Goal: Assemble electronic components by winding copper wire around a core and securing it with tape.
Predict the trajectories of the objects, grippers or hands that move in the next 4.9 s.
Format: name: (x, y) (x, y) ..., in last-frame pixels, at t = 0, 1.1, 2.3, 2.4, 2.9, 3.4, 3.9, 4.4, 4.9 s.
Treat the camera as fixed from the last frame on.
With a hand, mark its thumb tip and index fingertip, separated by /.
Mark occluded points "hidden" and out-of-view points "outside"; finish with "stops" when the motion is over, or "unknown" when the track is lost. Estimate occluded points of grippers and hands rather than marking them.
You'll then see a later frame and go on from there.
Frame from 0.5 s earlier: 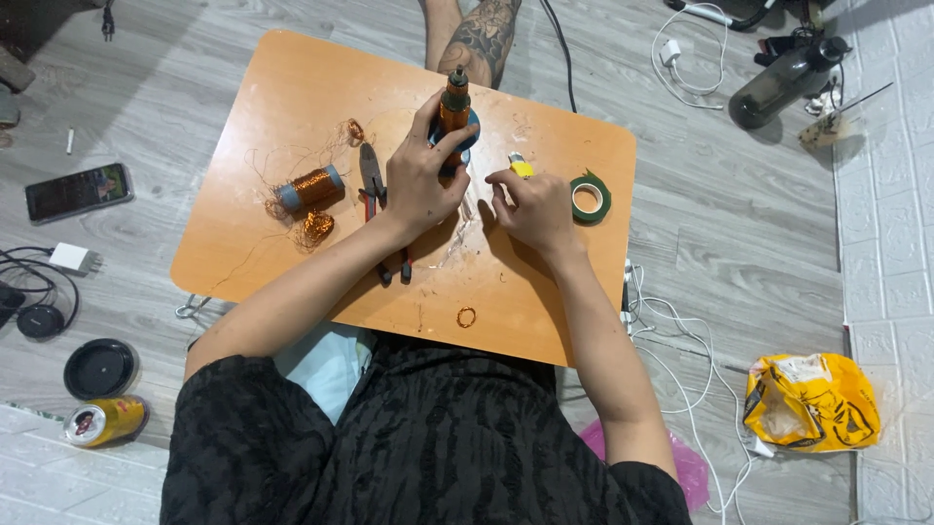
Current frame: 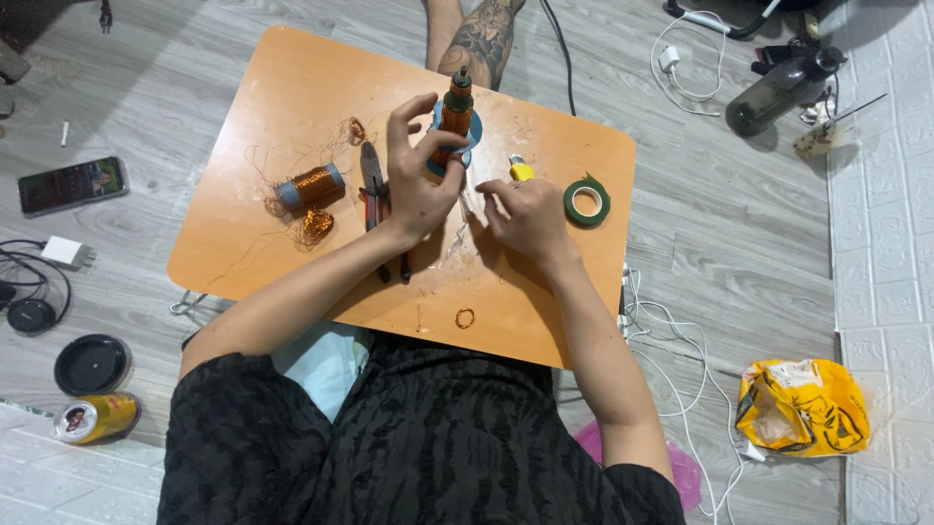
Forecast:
red and black cutting pliers: (379, 207) (395, 217) (404, 219) (408, 218) (412, 218) (449, 174) (435, 205) (436, 206) (457, 226)
larger tangled copper wire bundle: (317, 223) (317, 223) (349, 242) (351, 243) (332, 241) (290, 245) (315, 237) (310, 234) hidden
left hand: (453, 157)/(464, 144) (285, 228)/(285, 218) (199, 206)/(189, 168) (206, 212)/(194, 179) (183, 158)/(175, 163) (281, 100)/(315, 49) (360, 44)/outside (406, 80)/(336, 9) (464, 155)/(464, 88)
right hand: (488, 191)/(479, 194) (430, 259)/(432, 251) (419, 251)/(417, 208) (423, 246)/(421, 211) (418, 236)/(434, 227) (456, 206)/(467, 206) (437, 223)/(454, 218) (432, 220)/(453, 212) (454, 183)/(445, 193)

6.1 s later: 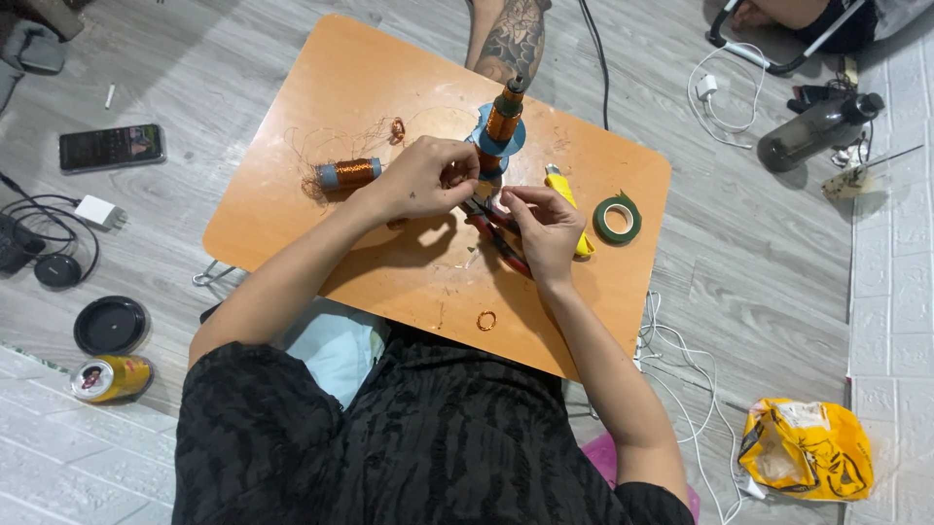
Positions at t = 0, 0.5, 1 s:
red and black cutting pliers: (493, 230) (488, 214) (487, 205)
left hand: (476, 184)/(474, 183) (474, 161)/(475, 164) (460, 142)/(461, 147)
right hand: (502, 193)/(509, 189) (474, 220)/(509, 200) (489, 232)/(503, 234)

